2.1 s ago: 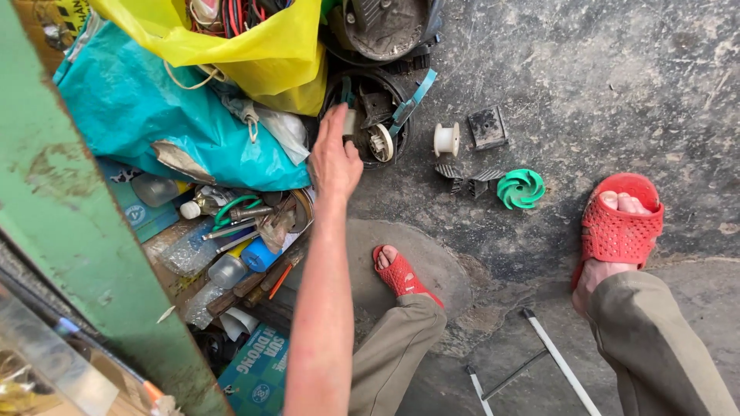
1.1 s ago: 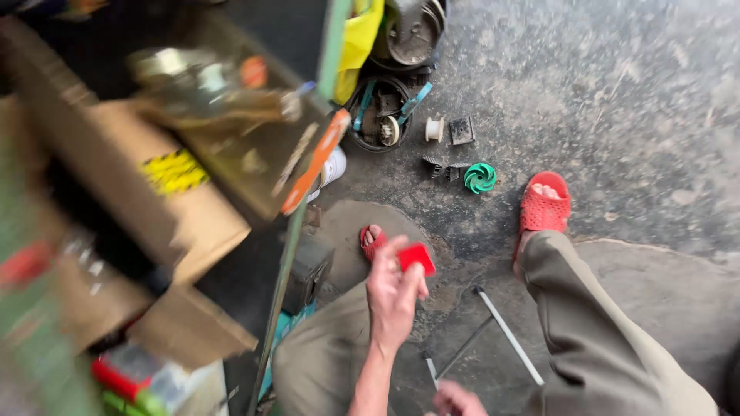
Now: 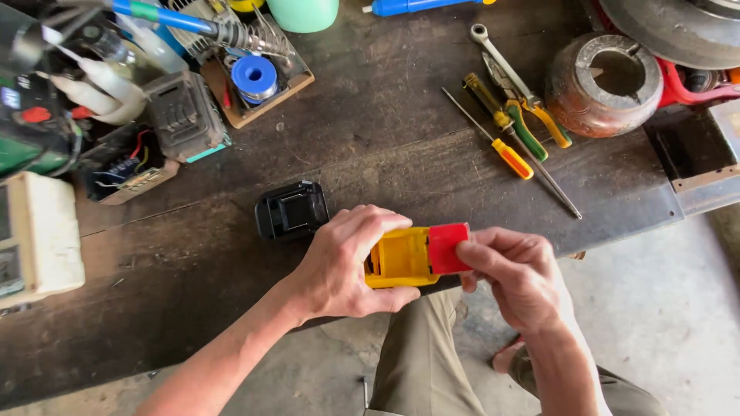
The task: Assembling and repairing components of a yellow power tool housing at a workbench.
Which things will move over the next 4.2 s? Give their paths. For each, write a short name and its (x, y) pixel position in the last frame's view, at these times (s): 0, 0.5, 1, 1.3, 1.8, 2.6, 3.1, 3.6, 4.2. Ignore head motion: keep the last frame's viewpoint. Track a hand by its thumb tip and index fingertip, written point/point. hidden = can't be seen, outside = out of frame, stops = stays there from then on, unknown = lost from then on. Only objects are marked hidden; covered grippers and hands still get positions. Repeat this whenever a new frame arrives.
small red and grey plastic square: (449, 247) (439, 269) (440, 276) (438, 276) (447, 270) (439, 275) (435, 270) (457, 248) (470, 381)
yellow plastic battery housing: (399, 257) (385, 267) (387, 266) (386, 267) (388, 267) (389, 266) (390, 267) (387, 262) (389, 257)
left hand: (419, 293)/(410, 224) (402, 284)/(392, 222) (405, 279)/(395, 223) (402, 277)/(394, 223) (402, 279)/(394, 223) (405, 277)/(397, 221) (407, 278)/(399, 222) (403, 292)/(409, 223) (460, 384)/(464, 376)
right hand: (463, 248)/(460, 249) (448, 269)/(454, 276) (449, 277)/(453, 284) (448, 277)/(453, 285) (458, 269)/(457, 276) (449, 274)/(451, 282) (445, 266)/(444, 281) (470, 251)/(459, 262) (456, 395)/(469, 393)

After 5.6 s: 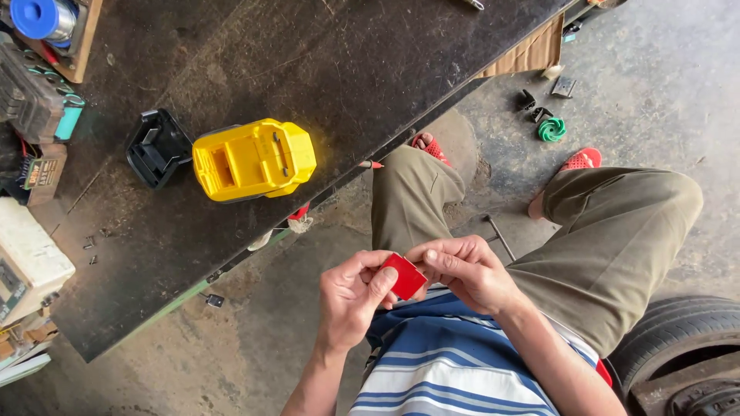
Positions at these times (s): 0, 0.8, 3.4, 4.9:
small red and grey plastic square: (402, 276) (403, 237) (134, 97) (332, 268)
yellow and black Stanley polisher: hidden outside outside (141, 230)
left hand: (391, 273)/(398, 262) (398, 236)/(410, 234) (125, 102)/(145, 90) (333, 268)/(337, 261)
right hand: (428, 258)/(403, 263) (449, 257)/(439, 248) unknown

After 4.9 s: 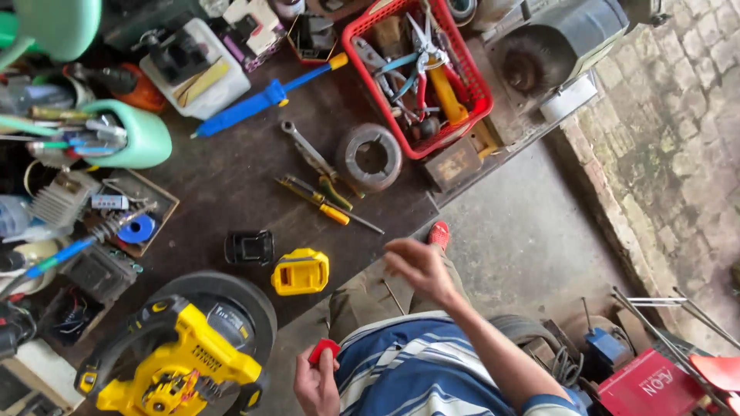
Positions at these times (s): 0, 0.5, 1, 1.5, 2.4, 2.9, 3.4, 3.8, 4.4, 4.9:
small red and grey plastic square: (325, 352) (398, 263) (418, 261) (546, 272) (646, 302) (645, 302) (637, 302) (637, 303) (635, 301) (624, 294)
red-handled metal snips: (424, 60) (427, 80) (510, 203) (547, 309) (627, 337) (612, 333) (588, 327) (584, 328) (643, 336) (610, 333)
left hand: (327, 353)/(325, 348) (402, 269)/(400, 257) (425, 264)/(422, 247) (541, 280)/(551, 267) (647, 306)/(643, 283) (645, 305)/(644, 282) (636, 305)/(637, 284) (636, 306)/(638, 287) (633, 303)/(635, 285) (626, 298)/(621, 277)
right hand: (386, 257)/(382, 249) (422, 102)/(453, 62) (477, 234)/(485, 223) (517, 335)/(513, 299) (594, 354)/(594, 329) (581, 349)/(581, 321) (558, 342)/(563, 318) (555, 339)/(564, 316) (612, 330)/(616, 318) (577, 341)/(581, 317)

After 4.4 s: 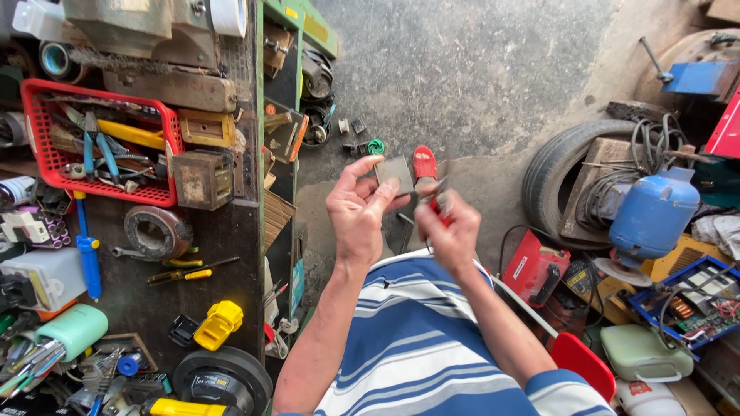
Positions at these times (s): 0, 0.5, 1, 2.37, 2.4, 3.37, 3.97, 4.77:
small red and grey plastic square: (394, 177) (365, 187) (283, 314) (201, 344) (202, 344) (199, 349) (187, 363) (180, 371)
red-handled metal snips: (437, 201) (427, 212) (364, 246) (279, 296) (281, 295) (293, 283) (304, 280) (264, 285)
left hand: (393, 181)/(381, 159) (366, 192)/(350, 173) (283, 319)/(272, 304) (202, 351)/(189, 345) (201, 351)/(190, 344) (196, 352)/(187, 344) (174, 366)/(182, 353) (177, 378)/(171, 363)
right hand: (421, 210)/(418, 194) (411, 240)/(412, 205) (363, 272)/(358, 250) (282, 315)/(276, 291) (284, 314)/(278, 291) (291, 304)/(291, 278) (299, 295)/(300, 279) unknown

